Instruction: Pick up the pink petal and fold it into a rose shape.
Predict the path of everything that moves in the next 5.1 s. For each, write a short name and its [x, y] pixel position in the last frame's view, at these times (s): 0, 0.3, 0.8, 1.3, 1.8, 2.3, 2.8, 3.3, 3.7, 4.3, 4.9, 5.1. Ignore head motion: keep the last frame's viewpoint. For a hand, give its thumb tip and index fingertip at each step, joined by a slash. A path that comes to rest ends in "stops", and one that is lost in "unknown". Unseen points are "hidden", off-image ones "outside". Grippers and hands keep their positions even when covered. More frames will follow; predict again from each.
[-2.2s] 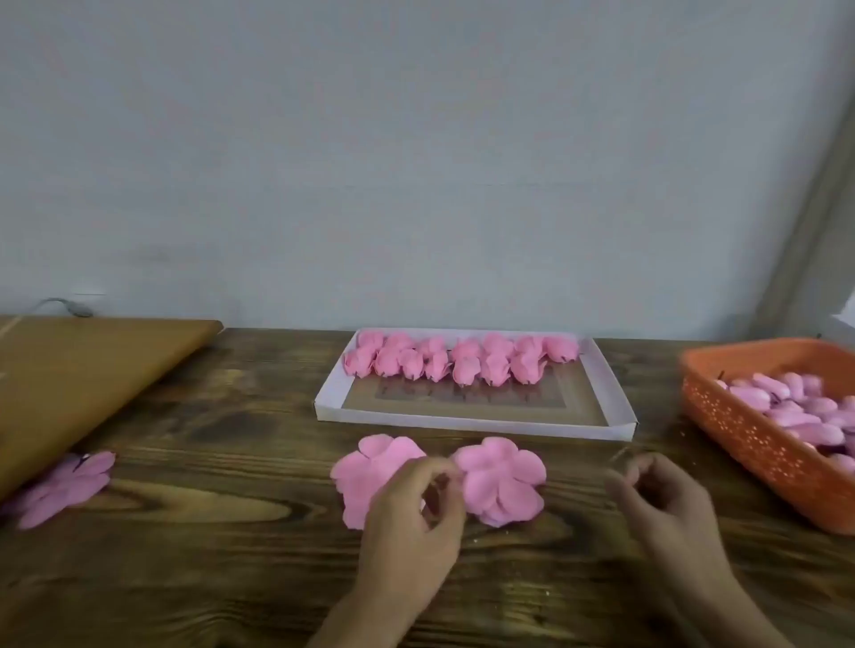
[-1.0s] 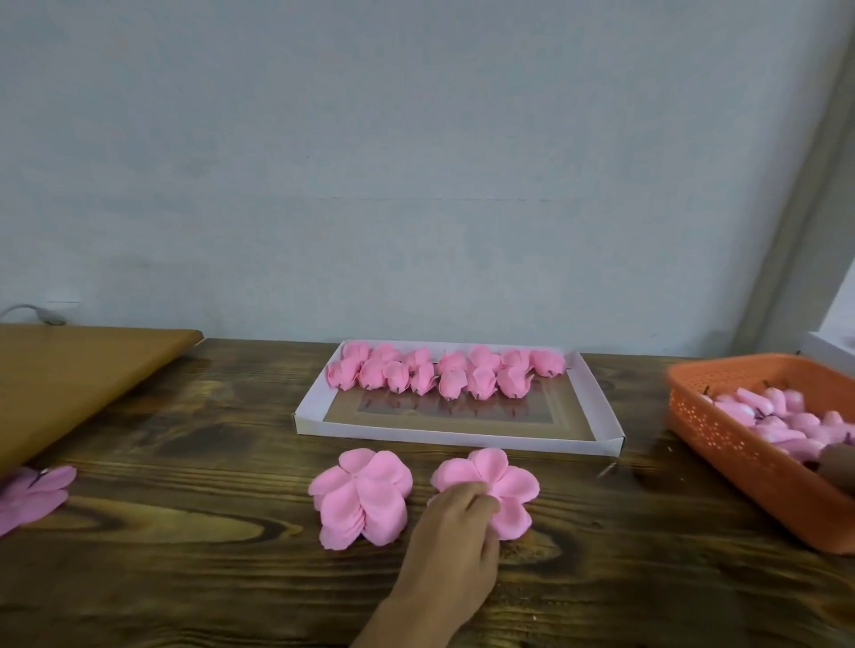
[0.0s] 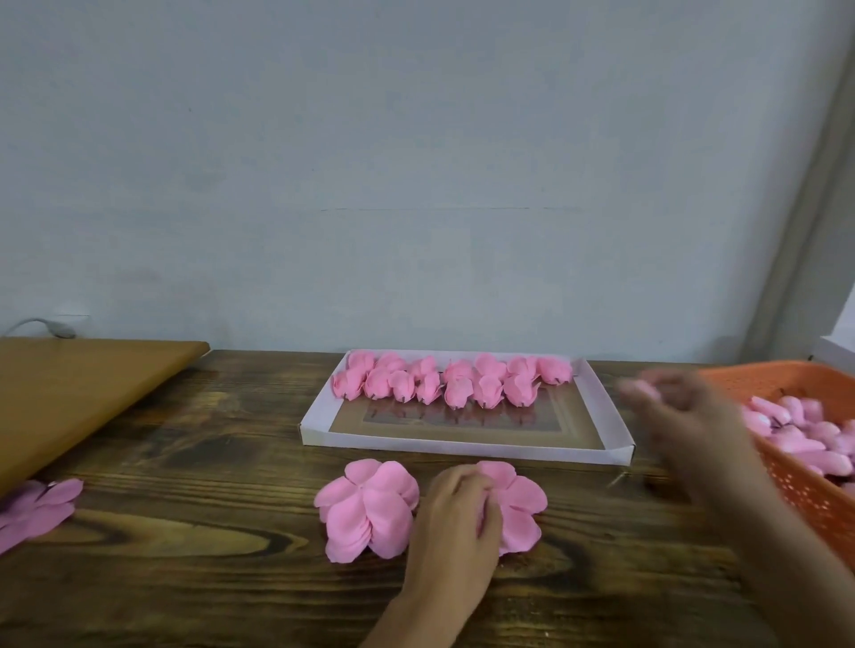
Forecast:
pink five-lobed petal sheet: [509, 504] [509, 504] [498, 500] [498, 500] [503, 495] [492, 506] [477, 500] [475, 497] [485, 489] [494, 489] [492, 495] [493, 496]
pink foam rosebud core: [645, 390] [525, 453] [534, 460] [534, 456] [531, 458] [530, 455] [513, 466] [509, 469] [509, 465] [514, 461] [510, 467] [508, 468]
left hand: [493, 492]/[500, 483] [469, 474]/[472, 471] [463, 471]/[469, 463] [464, 469]/[466, 464] [477, 455]/[475, 465] [471, 465]/[457, 453] [448, 456]/[443, 449] [466, 460]/[455, 448] [480, 483]/[456, 435] [486, 472]/[465, 428] [483, 465]/[494, 466] [485, 462]/[498, 468]
right hand: [616, 381]/[628, 386] [516, 454]/[513, 453] [517, 471]/[512, 456] [524, 458]/[516, 457] [519, 455]/[510, 466] [522, 451]/[508, 464] [505, 460]/[490, 471] [502, 468]/[486, 466] [503, 472]/[490, 463] [502, 466]/[493, 455] [501, 480]/[501, 460] [500, 482]/[498, 453]

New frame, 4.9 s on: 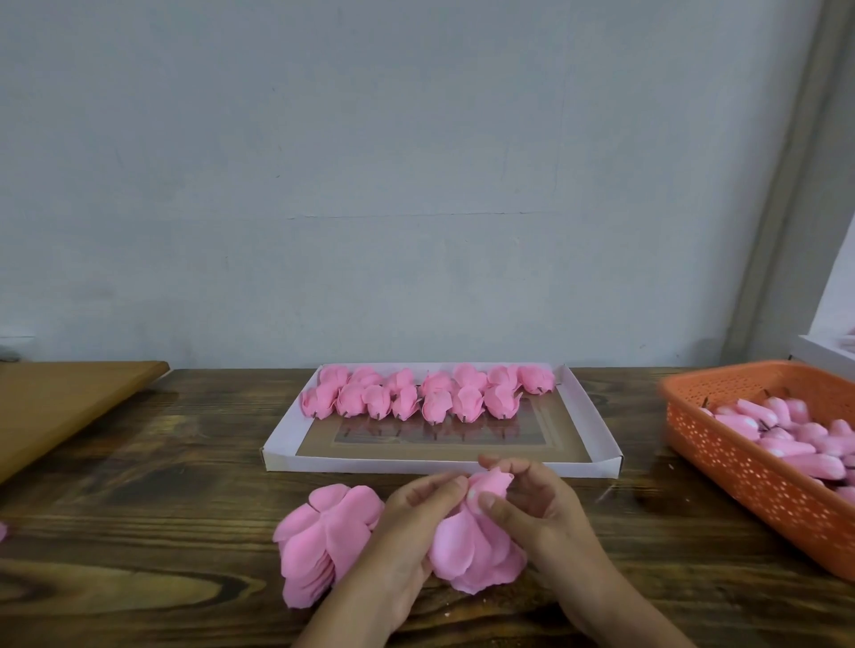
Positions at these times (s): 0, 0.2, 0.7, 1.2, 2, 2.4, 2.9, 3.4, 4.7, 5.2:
pink five-lobed petal sheet: [468, 526] [468, 528] [470, 525] [466, 528] [472, 521] [477, 513] [473, 512] [464, 509] [483, 515] [478, 514]
left hand: [462, 486]/[474, 487] [464, 484]/[478, 489] [463, 487]/[480, 498] [460, 496]/[478, 486] [473, 493]/[491, 504] [481, 495]/[487, 472] [465, 501]/[458, 476] [460, 483]/[481, 490] [472, 493]/[488, 477] [472, 489]/[480, 477]

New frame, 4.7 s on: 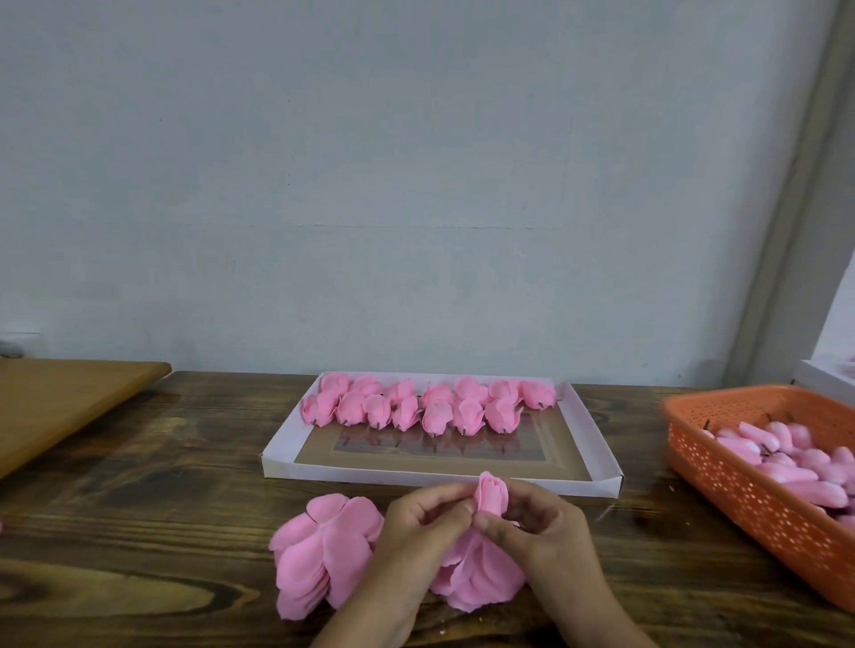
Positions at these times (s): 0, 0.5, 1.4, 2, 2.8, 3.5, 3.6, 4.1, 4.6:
pink foam rosebud core: [492, 497] [486, 496] [493, 487] [484, 494] [482, 497] [474, 505] [475, 505] [479, 499] [476, 498]
left hand: [471, 509]/[487, 493] [471, 504]/[479, 492] [477, 525]/[478, 495] [453, 525]/[464, 492] [474, 510]/[467, 488] [469, 494]/[471, 498] [470, 494]/[471, 497] [482, 515]/[473, 481] [493, 524]/[478, 492]
right hand: [473, 526]/[476, 490] [470, 521]/[470, 490] [491, 506]/[482, 484] [488, 509]/[478, 487] [478, 511]/[467, 479] [469, 520]/[459, 487] [466, 519]/[456, 489] [473, 517]/[468, 491] [479, 521]/[483, 471]

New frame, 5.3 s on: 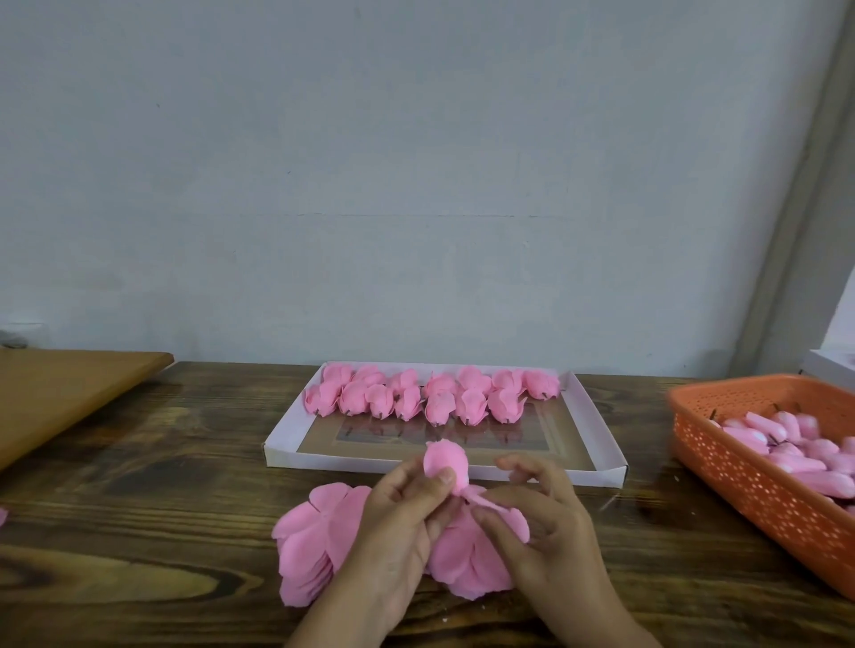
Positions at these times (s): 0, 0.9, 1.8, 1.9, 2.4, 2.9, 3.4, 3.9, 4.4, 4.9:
pink five-lobed petal sheet: [464, 488] [475, 494] [475, 491] [477, 490] [476, 490] [486, 496] [495, 487] [473, 481] [474, 495] [484, 491]
pink foam rosebud core: [446, 466] [474, 482] [475, 478] [477, 478] [479, 478] [494, 489] [507, 481] [498, 485] [486, 500] [493, 491]
left hand: [454, 484]/[453, 464] [490, 507]/[478, 476] [478, 499]/[472, 476] [482, 500]/[473, 480] [487, 498]/[476, 484] [478, 514]/[474, 461] [491, 510]/[483, 463] [450, 476]/[427, 447] [459, 473]/[472, 468] [464, 485]/[493, 484]
right hand: [477, 513]/[469, 498] [487, 496]/[498, 496] [473, 512]/[477, 483] [478, 507]/[482, 487] [465, 508]/[471, 477] [465, 514]/[476, 481] [486, 501]/[494, 471] [481, 508]/[484, 475] [474, 516]/[469, 486] [479, 513]/[478, 471]

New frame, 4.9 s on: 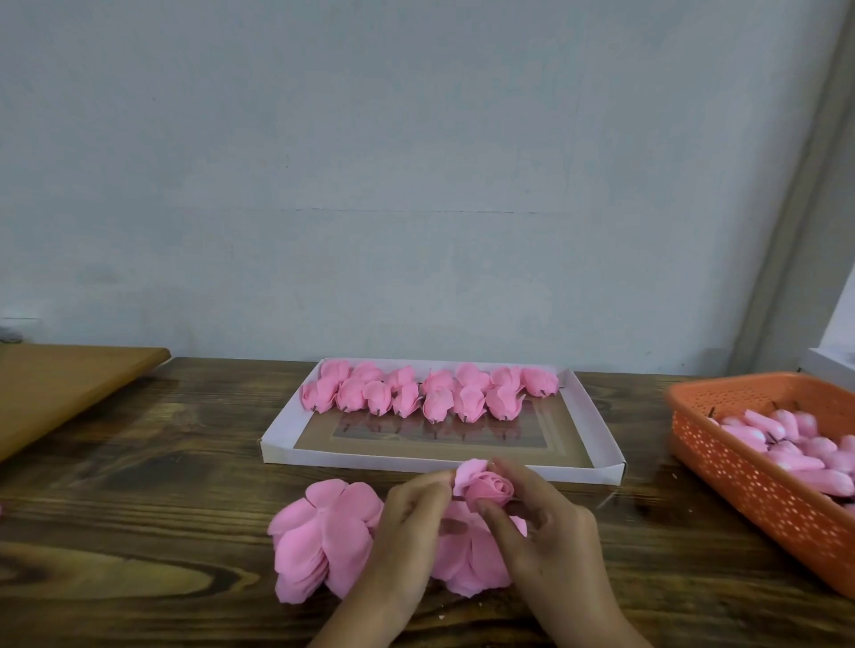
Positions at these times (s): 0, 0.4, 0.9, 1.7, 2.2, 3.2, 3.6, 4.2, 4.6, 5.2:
pink foam rosebud core: [490, 488] [489, 482] [490, 482] [473, 475] [482, 478] [491, 473] [486, 476] [486, 476] [487, 476] [493, 474]
left hand: [462, 481]/[490, 480] [472, 482]/[500, 471] [498, 499]/[508, 476] [479, 484]/[488, 465] [490, 490]/[499, 468] [475, 499]/[485, 456] [470, 489]/[472, 444] [492, 500]/[481, 471] [485, 496]/[480, 491] [480, 497]/[486, 480]
right hand: [476, 509]/[475, 467] [483, 510]/[486, 447] [485, 506]/[499, 448] [487, 480]/[471, 474] [481, 489]/[473, 470] [496, 482]/[482, 465] [491, 485]/[478, 468] [487, 497]/[478, 476] [491, 493]/[482, 472] [493, 488]/[482, 469]

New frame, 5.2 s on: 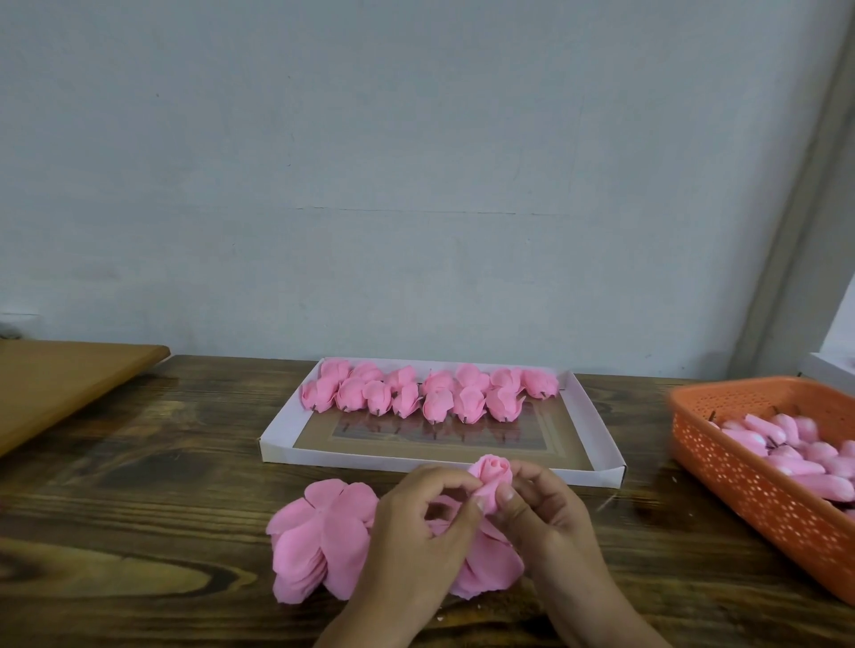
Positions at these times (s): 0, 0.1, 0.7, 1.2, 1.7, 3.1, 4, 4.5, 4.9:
pink five-lobed petal sheet: [490, 482] [491, 483] [486, 481] [489, 483] [494, 484] [482, 497] [483, 512] [447, 479] [446, 487]
pink foam rosebud core: [493, 476] [494, 475] [491, 477] [493, 477] [496, 479] [483, 492] [483, 508] [447, 479] [446, 487]
left hand: [480, 499]/[487, 482] [475, 497]/[487, 479] [475, 487]/[482, 485] [481, 496]/[490, 490] [473, 496]/[494, 489] [466, 491]/[475, 471] [512, 510]/[521, 509] [463, 464]/[483, 480] [467, 466]/[478, 494]
right hand: [494, 490]/[482, 470] [494, 490]/[482, 469] [490, 486]/[482, 468] [496, 480]/[478, 463] [494, 484]/[480, 470] [485, 498]/[469, 483] [490, 519]/[452, 483] [447, 532]/[460, 478] [466, 532]/[469, 523]

